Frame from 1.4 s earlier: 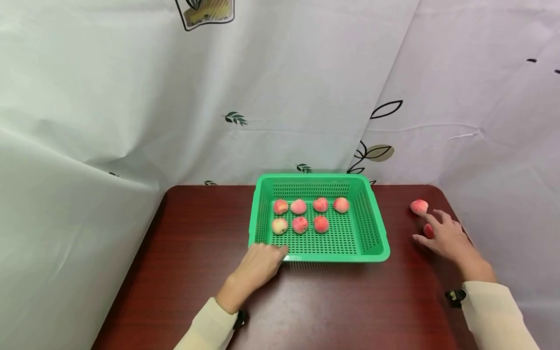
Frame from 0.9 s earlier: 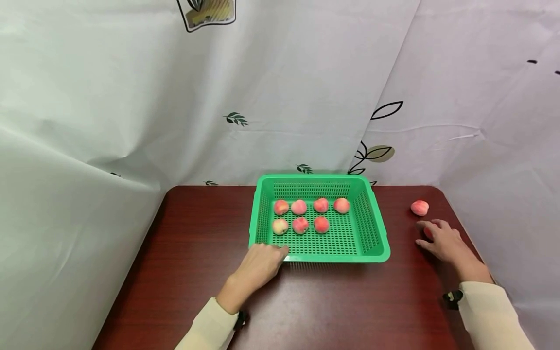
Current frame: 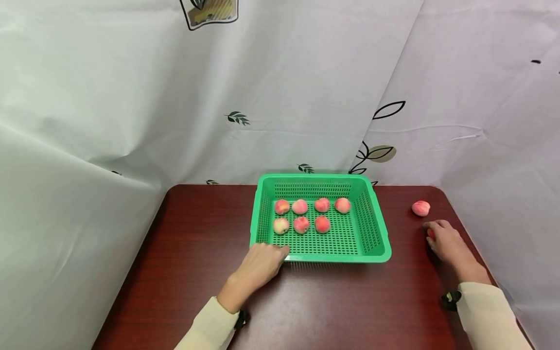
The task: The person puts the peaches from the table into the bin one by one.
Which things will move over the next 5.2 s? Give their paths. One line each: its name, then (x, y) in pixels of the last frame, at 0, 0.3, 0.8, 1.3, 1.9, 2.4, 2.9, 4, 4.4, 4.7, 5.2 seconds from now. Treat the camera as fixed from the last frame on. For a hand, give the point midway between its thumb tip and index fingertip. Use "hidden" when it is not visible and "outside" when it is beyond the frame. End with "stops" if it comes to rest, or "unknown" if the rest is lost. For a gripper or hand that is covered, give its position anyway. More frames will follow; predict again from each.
red peach: (432, 232) (433, 231) (428, 217) (418, 209) (398, 197) (374, 191) (356, 186) (339, 208) (339, 212) (339, 213) (339, 217)
right hand: (429, 235) (429, 231) (424, 220) (410, 209) (389, 197) (363, 193) (346, 191) (332, 217) (336, 221) stops

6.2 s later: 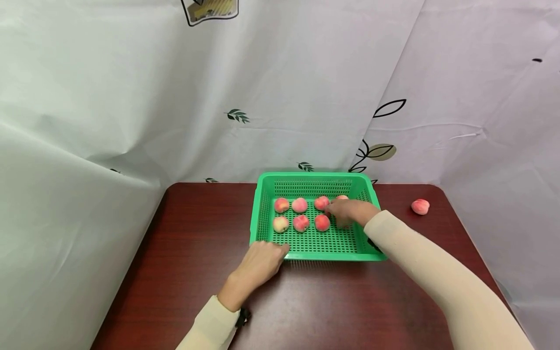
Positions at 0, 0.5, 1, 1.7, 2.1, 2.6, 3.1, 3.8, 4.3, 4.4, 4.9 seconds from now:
right hand: (333, 224) (336, 223) (333, 222) (334, 202) (351, 182) (389, 168) (404, 178) (409, 190) (411, 199) (412, 201) (411, 205)

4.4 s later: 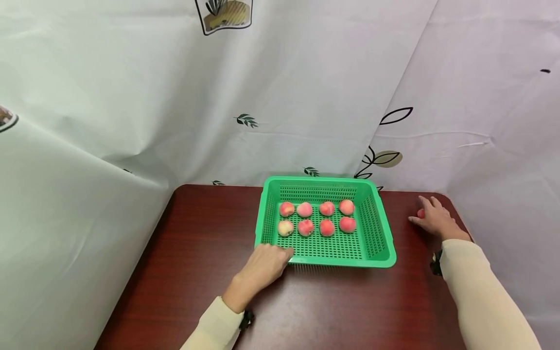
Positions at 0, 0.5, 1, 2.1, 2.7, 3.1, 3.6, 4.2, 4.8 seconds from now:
pink-red peach: (423, 213) (423, 214) (423, 213) (417, 200) (395, 191) (381, 195) (366, 210) (352, 230) (352, 242)
right hand: (417, 208) (416, 212) (419, 215) (409, 201) (385, 191) (371, 197) (355, 212) (343, 239) (344, 250)

